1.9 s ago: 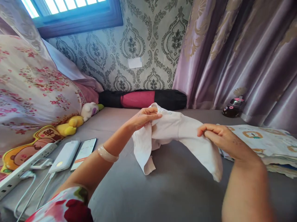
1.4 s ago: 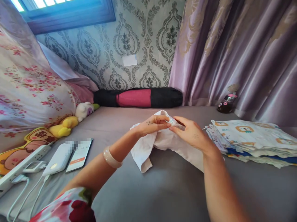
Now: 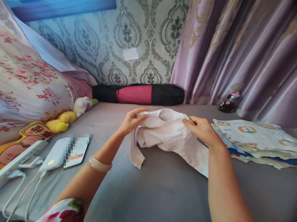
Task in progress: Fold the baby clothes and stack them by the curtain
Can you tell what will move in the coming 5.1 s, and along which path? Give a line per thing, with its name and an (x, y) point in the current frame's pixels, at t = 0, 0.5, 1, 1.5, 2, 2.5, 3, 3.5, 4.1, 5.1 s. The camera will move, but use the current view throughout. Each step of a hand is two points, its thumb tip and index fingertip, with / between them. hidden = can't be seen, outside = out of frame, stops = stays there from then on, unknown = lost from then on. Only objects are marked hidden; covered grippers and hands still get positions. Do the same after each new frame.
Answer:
white long-sleeved baby shirt: (165, 132) (164, 132) (160, 134) (145, 130) (144, 113) (153, 108) (151, 110) (142, 116) (148, 151) (151, 156)
left hand: (148, 116)/(148, 111) (148, 114)/(150, 111) (138, 113)/(139, 115) (113, 107)/(113, 110) (110, 76)/(110, 78) unknown
right hand: (183, 120)/(180, 120) (181, 119)/(179, 117) (177, 121)/(179, 128) (177, 117)/(176, 119) (183, 78)/(182, 81) (183, 77)/(183, 83) (184, 81)/(181, 85) (183, 82)/(181, 85) (174, 101)/(177, 106) (162, 125)/(163, 125)

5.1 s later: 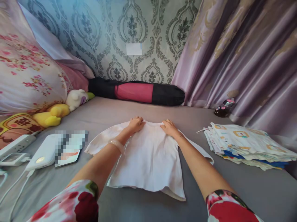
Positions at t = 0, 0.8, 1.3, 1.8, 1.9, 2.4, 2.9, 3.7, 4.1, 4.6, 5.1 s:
white long-sleeved baby shirt: (149, 155) (149, 142) (149, 139) stops
left hand: (143, 122)/(142, 122) (145, 113)/(144, 114) (126, 116)/(122, 120) (108, 126)/(106, 125) (106, 123)/(106, 122) (103, 114)/(106, 113) (109, 116)/(111, 115) (134, 117)/(136, 117) (126, 125)/(125, 128) (130, 126)/(127, 127) (127, 125)/(128, 125)
right hand: (162, 125)/(162, 124) (159, 117)/(159, 116) (177, 119)/(178, 127) (190, 140)/(191, 139) (192, 138)/(191, 137) (198, 133)/(197, 133) (191, 129)/(186, 129) (164, 121)/(163, 117) (175, 128)/(174, 128) (176, 133)/(172, 130) (175, 133)/(172, 133)

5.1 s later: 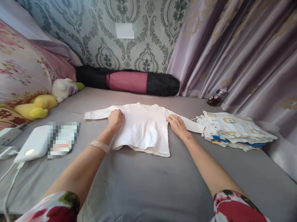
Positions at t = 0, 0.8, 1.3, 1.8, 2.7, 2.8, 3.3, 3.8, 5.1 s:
left hand: (122, 115)/(122, 116) (125, 121)/(123, 121) (126, 115)/(123, 119) unknown
right hand: (169, 122)/(166, 122) (165, 126)/(166, 127) (167, 122)/(167, 126) (165, 128)/(165, 132) (166, 146)/(167, 147) (167, 147)/(168, 148) (162, 133)/(164, 137) (150, 137)/(150, 127) (138, 128)/(136, 121)

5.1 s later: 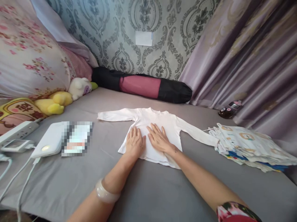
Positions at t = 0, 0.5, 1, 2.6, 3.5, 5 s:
left hand: (144, 137)/(139, 129) (143, 138)/(140, 130) (143, 138)/(140, 130) (160, 153)/(161, 143) (161, 152)/(162, 143) (181, 130)/(177, 118)
right hand: (149, 134)/(147, 127) (142, 125)/(139, 119) (140, 111)/(140, 108) (195, 149)/(189, 148) (206, 116)/(201, 117) (211, 109)/(207, 110)

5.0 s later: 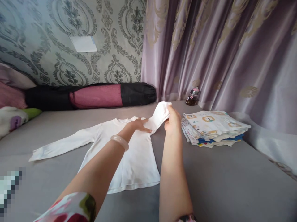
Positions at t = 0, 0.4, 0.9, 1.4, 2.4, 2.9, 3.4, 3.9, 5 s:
left hand: (152, 132)/(148, 120) (137, 120)/(133, 120) (111, 123)/(113, 124) (117, 128)/(113, 120) (110, 132)/(114, 130) (110, 133)/(113, 131) (116, 135)/(118, 128) (119, 136)/(119, 130) (118, 135)/(117, 130)
right hand: (169, 102)/(167, 104) (149, 107)/(147, 108) (128, 119)/(129, 115) (127, 122)/(124, 122) (136, 124)/(141, 119) (139, 125)/(145, 121) (117, 133)/(117, 127) (130, 128)/(136, 122) (139, 125)/(144, 120)

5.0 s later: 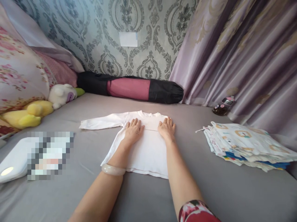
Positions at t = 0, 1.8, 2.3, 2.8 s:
left hand: (143, 126)/(141, 121) (126, 115)/(126, 114) (97, 123)/(89, 124) unknown
right hand: (161, 122)/(166, 118) (158, 120)/(164, 116) (149, 119)/(152, 114) (134, 123)/(137, 117)

